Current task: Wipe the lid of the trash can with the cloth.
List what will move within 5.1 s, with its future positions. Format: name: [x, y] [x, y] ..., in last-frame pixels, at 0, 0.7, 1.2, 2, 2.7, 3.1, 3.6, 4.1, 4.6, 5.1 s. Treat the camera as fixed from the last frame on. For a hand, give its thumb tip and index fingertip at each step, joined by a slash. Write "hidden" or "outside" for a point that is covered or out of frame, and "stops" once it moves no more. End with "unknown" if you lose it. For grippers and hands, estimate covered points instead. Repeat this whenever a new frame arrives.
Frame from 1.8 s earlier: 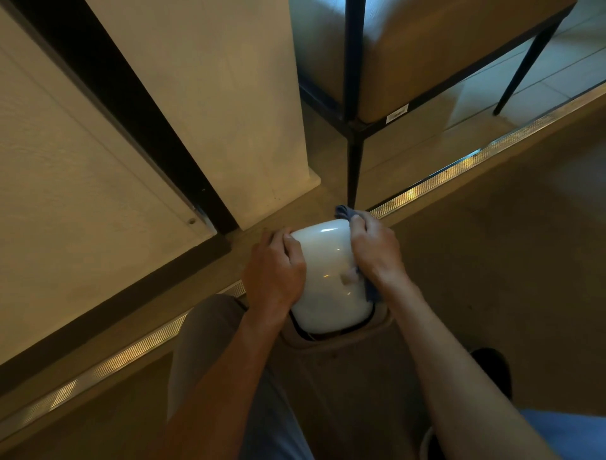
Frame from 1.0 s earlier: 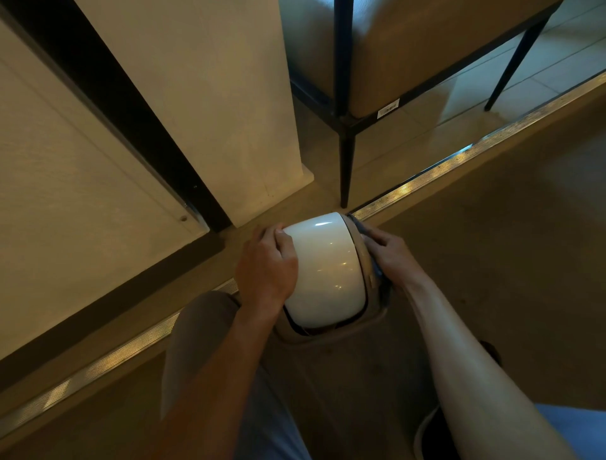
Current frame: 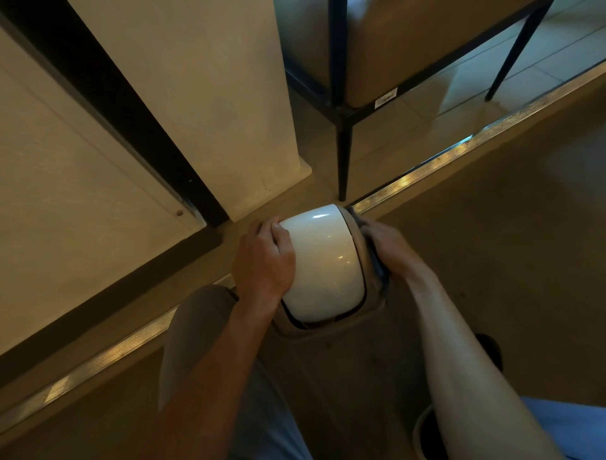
blue cloth: [374, 256] [380, 274] [382, 304] [359, 334] [364, 329] [395, 302] [400, 258] [337, 271] [229, 277] [286, 308]
left hand: [275, 224]/[278, 216] [274, 224]/[278, 216] [274, 224]/[277, 219] [282, 227]/[284, 219] [283, 227]/[282, 219] [283, 226]/[283, 219] [341, 226]/[333, 201] [327, 256]/[311, 246] [215, 252]/[199, 250] [296, 320]/[302, 318]
right hand: [359, 228]/[346, 215] [370, 241]/[358, 225] [386, 279]/[388, 262] [370, 306]/[391, 308] [374, 300]/[395, 300] [402, 274]/[416, 266] [423, 245]/[417, 210] [360, 245]/[339, 221] [289, 216]/[280, 209] [275, 228]/[276, 224]

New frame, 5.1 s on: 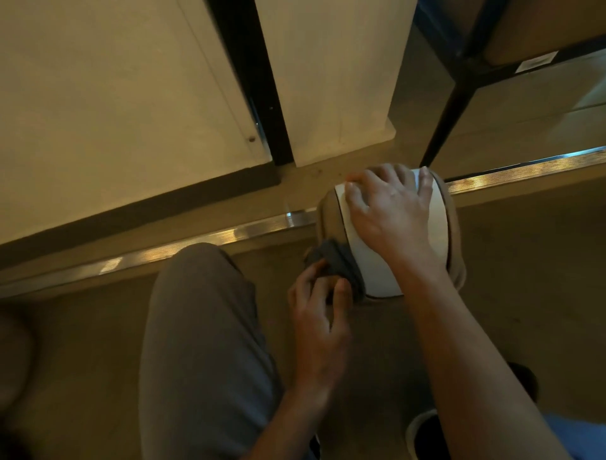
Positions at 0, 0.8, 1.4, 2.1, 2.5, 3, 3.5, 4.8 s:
blue cloth: [339, 266] [322, 219] [321, 214] [355, 168] [362, 162] [318, 200] [311, 209] [314, 178]
left hand: [347, 281]/[353, 282] [314, 205]/[316, 193] [319, 192]/[327, 184] [370, 176]/[384, 173] [377, 176]/[389, 175] [364, 177]/[373, 179] [347, 181]/[359, 181] [311, 141]/[317, 115]
right hand: [353, 180]/[351, 176] [351, 175]/[358, 179] [348, 179]/[355, 181] [351, 181]/[357, 182] [351, 180]/[355, 181] [356, 181]/[358, 182] [356, 182]/[358, 183] [367, 173]/[365, 160]

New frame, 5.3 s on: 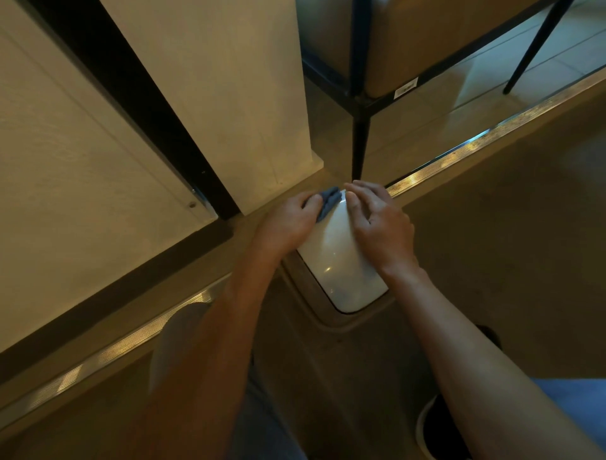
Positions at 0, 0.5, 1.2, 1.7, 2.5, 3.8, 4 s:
blue cloth: [327, 203] [322, 207] [330, 199] [327, 201] [326, 199] [318, 214] [321, 218]
left hand: [319, 192]/[322, 187] [311, 200]/[319, 196] [339, 209]/[338, 194] [340, 216]/[337, 195] [326, 201]/[323, 189] [313, 212]/[312, 195] [329, 223]/[323, 200]

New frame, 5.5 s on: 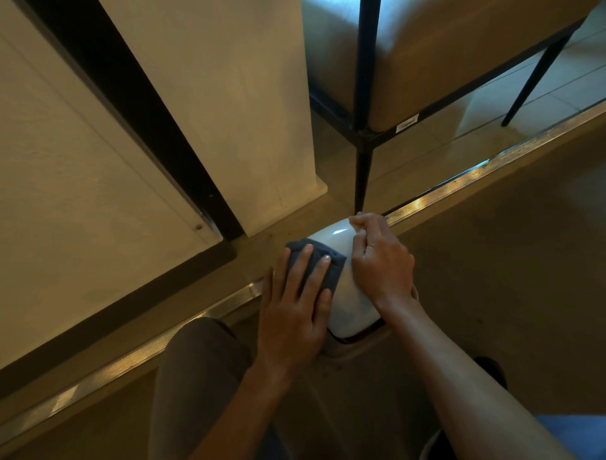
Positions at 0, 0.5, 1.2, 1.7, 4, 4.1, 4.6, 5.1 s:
blue cloth: [316, 265] [308, 277] [309, 279] [306, 275] [362, 333] [354, 335] [410, 324] [353, 335]
left hand: [326, 290]/[320, 257] [327, 300]/[313, 264] [294, 237]/[303, 253] [290, 233]/[296, 229] [376, 342]/[360, 336] [368, 341]/[353, 340] [403, 328]/[382, 310] [354, 336]/[338, 328]
right hand: [362, 230]/[352, 220] [361, 231]/[351, 221] [346, 230]/[347, 221] [330, 221]/[334, 227] [317, 218]/[321, 221] [315, 217]/[319, 220] [318, 215]/[322, 222] [321, 217]/[321, 226]

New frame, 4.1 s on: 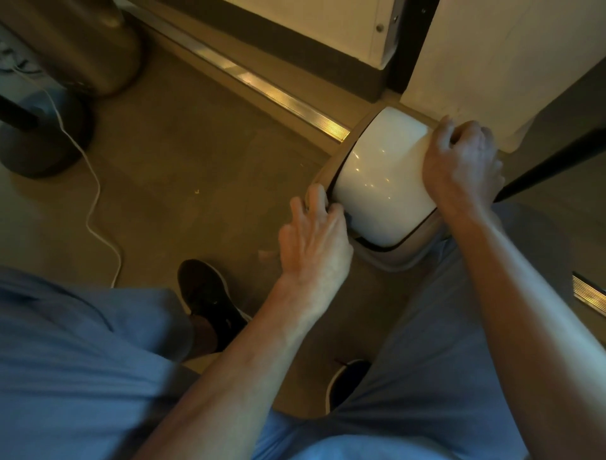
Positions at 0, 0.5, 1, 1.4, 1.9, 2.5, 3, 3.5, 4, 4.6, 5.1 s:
blue cloth: [339, 216] [375, 269] [339, 217] [355, 275] [351, 180] [389, 172] [388, 173] [383, 167] [389, 165] [380, 160] [345, 171]
left hand: [340, 231]/[335, 218] [368, 263]/[377, 239] [338, 217]/[339, 201] [353, 242]/[369, 232] [355, 189]/[361, 157] [407, 134]/[417, 124] [408, 118]/[416, 117] [404, 102]/[409, 103] [411, 97]/[412, 101] [401, 91]/[409, 96] [347, 108]/[357, 133]
right hand: [451, 115]/[452, 134] [454, 115]/[451, 136] [453, 118]/[445, 136] [448, 119]/[444, 138] [448, 121]/[443, 134] [449, 124]/[440, 141] [451, 125]/[440, 139] [452, 125]/[440, 139] [450, 125]/[439, 139] stops

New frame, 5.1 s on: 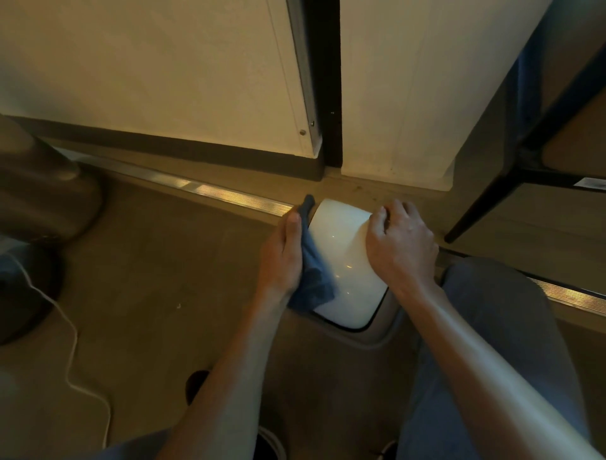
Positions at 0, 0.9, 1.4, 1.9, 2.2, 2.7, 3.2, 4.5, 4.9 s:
blue cloth: [311, 266] [298, 284] [346, 339] [313, 321] [312, 319] [322, 326] [326, 329] [285, 282] [288, 234]
left hand: [295, 214]/[311, 228] [276, 249]/[294, 250] [326, 333]/[292, 328] [288, 313]/[278, 304] [285, 310]/[265, 300] [295, 315]/[277, 304] [301, 318]/[275, 307] [268, 262]/[272, 248] [303, 195]/[321, 204]
right hand: [381, 207]/[379, 216] [364, 198]/[379, 208] [365, 200]/[378, 210] [366, 200]/[377, 209] [368, 200]/[378, 209] [368, 201]/[378, 208] stops

